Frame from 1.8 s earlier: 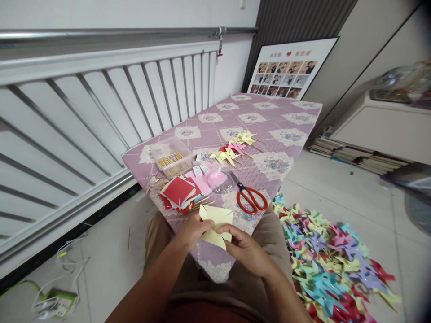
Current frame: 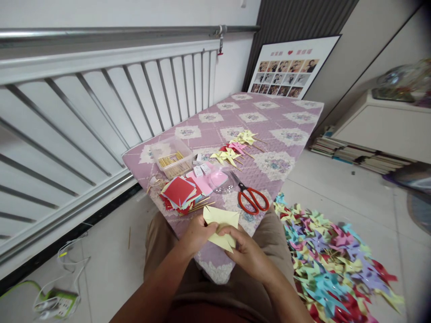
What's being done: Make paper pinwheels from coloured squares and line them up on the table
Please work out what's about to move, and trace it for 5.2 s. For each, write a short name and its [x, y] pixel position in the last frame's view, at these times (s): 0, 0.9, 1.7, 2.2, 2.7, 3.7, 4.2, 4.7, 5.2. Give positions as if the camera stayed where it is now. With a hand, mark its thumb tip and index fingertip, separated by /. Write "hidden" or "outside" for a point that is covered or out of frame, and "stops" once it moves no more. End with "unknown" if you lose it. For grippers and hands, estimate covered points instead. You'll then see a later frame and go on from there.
right hand: [226, 248]/[218, 236] [232, 234]/[232, 226] [224, 240]/[217, 238] [222, 234]/[219, 236] [223, 231]/[225, 223] [223, 229]/[226, 221] [235, 222]/[229, 216] [218, 231]/[215, 227] [220, 227]/[218, 223]

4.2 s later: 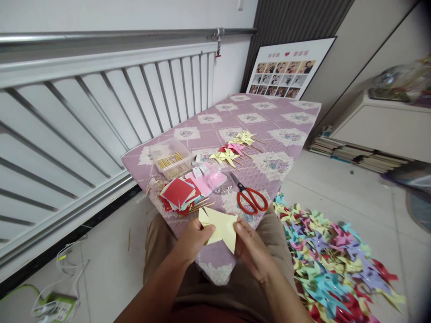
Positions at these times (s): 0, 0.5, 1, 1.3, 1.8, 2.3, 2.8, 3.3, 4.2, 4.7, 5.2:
pale yellow paper square / pinwheel: [218, 226] [219, 230] [220, 227] [224, 225] [222, 224] [216, 226] [211, 229] [214, 237] stops
left hand: [214, 227]/[218, 222] [215, 231]/[222, 225] [212, 224]/[215, 225] [220, 238]/[218, 224] [221, 227]/[221, 223] [215, 223]/[214, 220] [210, 228]/[210, 225] [212, 233]/[213, 229] [212, 236]/[209, 235] stops
right hand: [234, 222]/[228, 216] [217, 232]/[214, 228] [219, 228]/[218, 223] [224, 224]/[222, 219] [221, 225]/[220, 218] [231, 223]/[232, 227] [224, 243]/[218, 239] [222, 251]/[214, 245] [221, 255]/[217, 259] [220, 245]/[222, 250] [219, 247]/[224, 253]

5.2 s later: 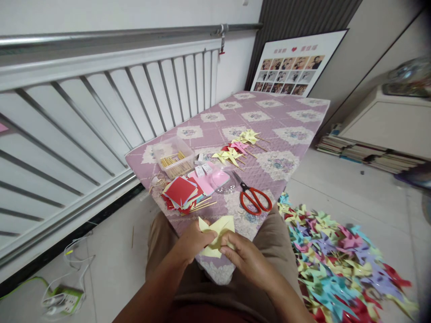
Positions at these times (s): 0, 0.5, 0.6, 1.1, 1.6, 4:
right hand: [221, 247]/[226, 253] [222, 236]/[224, 245] [222, 235]/[224, 244] [224, 233]/[227, 243] [224, 233]/[227, 242] [226, 238]/[218, 231]

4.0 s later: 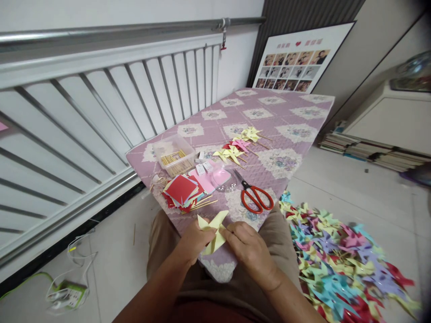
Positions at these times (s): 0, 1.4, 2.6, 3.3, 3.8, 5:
pale yellow paper square / pinwheel: [214, 231] [209, 226] [213, 210] [216, 210] [218, 212] [219, 207]
left hand: [216, 232]/[213, 232] [214, 227]/[212, 227] [214, 211]/[216, 209] [214, 212]/[218, 210] [214, 214]/[217, 215] [215, 208]/[217, 208]
right hand: [227, 237]/[219, 229] [221, 233]/[213, 227] [231, 205]/[227, 204] [231, 206]/[227, 205] [231, 207]/[227, 208] [231, 177]/[228, 178]

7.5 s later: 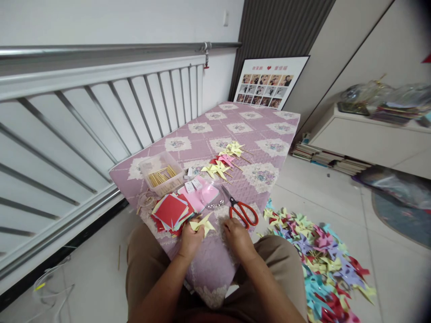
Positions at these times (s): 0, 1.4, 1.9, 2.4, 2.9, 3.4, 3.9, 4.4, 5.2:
pale yellow paper square / pinwheel: [203, 224] [214, 227] [216, 229] [218, 229] [221, 229] [221, 232] [221, 233] [224, 235] [219, 240]
left hand: [202, 225]/[205, 222] [217, 230]/[218, 228] [218, 230]/[220, 229] [221, 232]/[222, 233] [222, 234]/[222, 234] [219, 235]/[219, 238] [219, 235]/[218, 238] [218, 239]/[218, 241] [217, 242]/[215, 241]
right hand: [225, 225]/[223, 229] [222, 231]/[219, 234] [225, 233]/[222, 236] [227, 234]/[225, 240] [227, 233]/[233, 232] [226, 234]/[225, 237] [227, 235]/[227, 238] [227, 238]/[225, 240] [222, 237]/[219, 241]

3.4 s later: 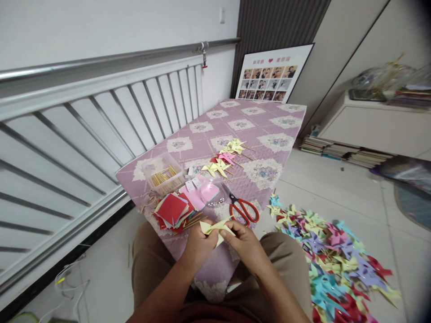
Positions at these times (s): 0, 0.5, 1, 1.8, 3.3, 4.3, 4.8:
pale yellow paper square / pinwheel: [217, 228] [217, 229] [219, 230] [215, 235] [199, 238] [200, 240] [189, 232]
thin wooden stick: hidden hidden hidden [195, 220] [197, 220] [205, 222] [210, 223]
left hand: [216, 231]/[215, 234] [215, 231]/[215, 234] [214, 234]/[214, 236] [214, 237]/[212, 237] [198, 242]/[197, 241] [198, 242]/[201, 239] [191, 235]/[192, 230]
right hand: [221, 230]/[221, 232] [222, 230]/[222, 234] [222, 233]/[220, 235] [216, 232]/[215, 237] [207, 219]/[206, 212] [209, 228]/[208, 229] [213, 229]/[213, 231]

